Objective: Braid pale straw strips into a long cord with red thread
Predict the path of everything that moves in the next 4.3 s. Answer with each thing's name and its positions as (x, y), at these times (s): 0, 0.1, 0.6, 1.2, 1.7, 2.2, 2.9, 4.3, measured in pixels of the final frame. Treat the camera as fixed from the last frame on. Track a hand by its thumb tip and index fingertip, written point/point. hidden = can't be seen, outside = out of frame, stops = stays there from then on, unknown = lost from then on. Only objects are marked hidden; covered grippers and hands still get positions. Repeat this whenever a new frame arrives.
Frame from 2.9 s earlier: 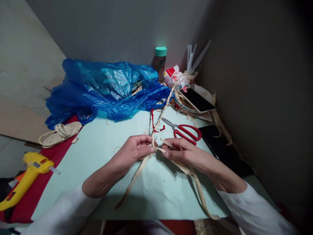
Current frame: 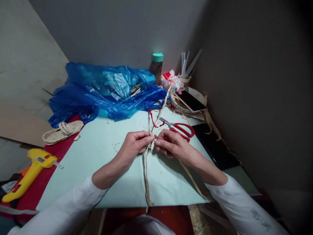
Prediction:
left hand: (156, 139)/(157, 141) (155, 138)/(155, 141) (157, 143)/(154, 144) (155, 144)/(153, 142) (156, 144)/(155, 146) (153, 145)/(154, 150) (154, 144)/(154, 143) (157, 146)/(156, 142)
right hand: (155, 140)/(160, 143) (154, 141)/(159, 144) (157, 148)/(160, 158) (160, 146)/(162, 151) (160, 150)/(158, 150) (153, 143)/(158, 151) (163, 138)/(165, 147) (157, 144)/(154, 146)

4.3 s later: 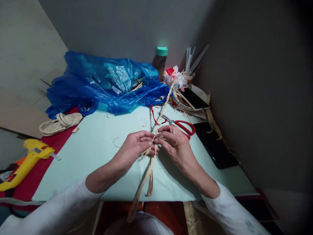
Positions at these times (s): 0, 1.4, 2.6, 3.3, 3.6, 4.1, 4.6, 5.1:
braided straw cord: (156, 131) (151, 135) (156, 134) (155, 133) (153, 134) (150, 134) stops
left hand: (157, 142)/(157, 138) (148, 143)/(147, 149) (162, 144)/(160, 145) (157, 144)/(157, 151) (156, 145)/(151, 151) (156, 147)/(149, 150) (158, 145)/(155, 148) (149, 146)/(151, 153)
right hand: (157, 140)/(154, 142) (154, 142)/(161, 153) (157, 142)/(157, 149) (158, 144)/(159, 142) (164, 147)/(161, 154) (159, 151)/(154, 151) (165, 150)/(164, 147) (153, 146)/(158, 157)

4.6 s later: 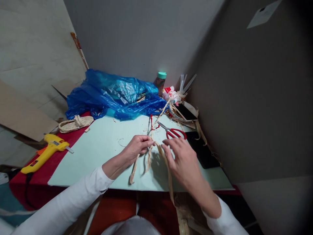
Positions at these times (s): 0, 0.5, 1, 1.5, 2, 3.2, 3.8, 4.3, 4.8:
left hand: (156, 143)/(153, 146) (149, 145)/(150, 152) (149, 143)/(145, 150) (150, 144)/(147, 151) (154, 148)/(152, 154) (152, 145)/(154, 149) (152, 149)/(150, 146) (149, 149)/(148, 156) (149, 148)/(148, 156)
right hand: (162, 145)/(161, 145) (152, 145)/(156, 154) (153, 144)/(157, 156) (154, 144)/(152, 152) (153, 143)/(153, 151) (154, 161)/(148, 160) (150, 146)/(153, 157) (152, 147)/(153, 159) (154, 146)/(154, 154)

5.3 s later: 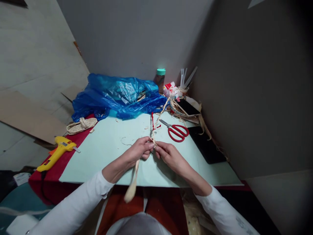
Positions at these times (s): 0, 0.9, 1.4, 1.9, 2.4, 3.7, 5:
left hand: (157, 144)/(154, 146) (155, 142)/(149, 148) (155, 144)/(154, 149) (150, 148)/(149, 152) (159, 153)/(158, 157) (157, 143)/(156, 147) (157, 144)/(156, 149)
right hand: (155, 147)/(158, 156) (157, 162)/(150, 161) (155, 143)/(157, 150) (153, 144)/(158, 155) (155, 143)/(152, 148) (166, 142)/(166, 147) (162, 146)/(163, 141)

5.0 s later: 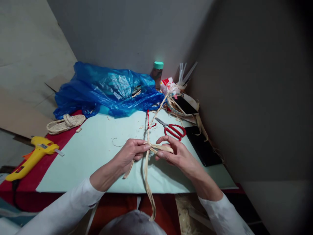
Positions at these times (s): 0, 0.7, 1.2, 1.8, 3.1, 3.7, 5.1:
red-handled scissors: (171, 129) (173, 127) (192, 157) (167, 163) hidden (174, 80) (171, 126)
left hand: (152, 147)/(151, 152) (151, 146)/(147, 150) (150, 143)/(142, 149) (151, 142)/(147, 146) (150, 146)/(146, 149) (150, 146)/(145, 151) (152, 145)/(147, 151)
right hand: (159, 152)/(160, 145) (175, 131)/(177, 125) (191, 165)/(190, 147) (165, 174)/(168, 154) unknown

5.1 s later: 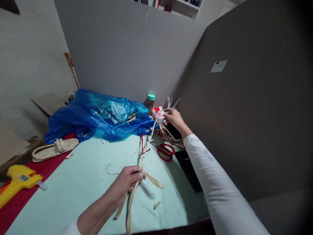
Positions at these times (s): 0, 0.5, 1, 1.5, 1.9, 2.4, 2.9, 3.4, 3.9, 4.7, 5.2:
pale straw strip: hidden (185, 134) (185, 129) (171, 140) (150, 177) (154, 179) (153, 182) (152, 180) (161, 206) (176, 216) (156, 222)
left hand: (148, 172)/(143, 179) (148, 174)/(143, 180) (148, 174)/(143, 180) (145, 175)/(144, 179) (145, 177)/(147, 179) (149, 179)/(148, 182) (148, 175)/(147, 180) (149, 177)/(148, 182) (149, 176)/(147, 180) (149, 182)/(152, 178) (144, 179)/(146, 179)
right hand: (166, 114)/(165, 114) (185, 140)/(186, 141) (191, 138)/(191, 140) (173, 142)/(169, 148) (155, 178)/(154, 185) (161, 182)/(159, 184) (160, 184)/(159, 187) (157, 186)/(157, 187) (152, 179)/(150, 190) (151, 193)/(144, 185) (144, 185)/(144, 186)

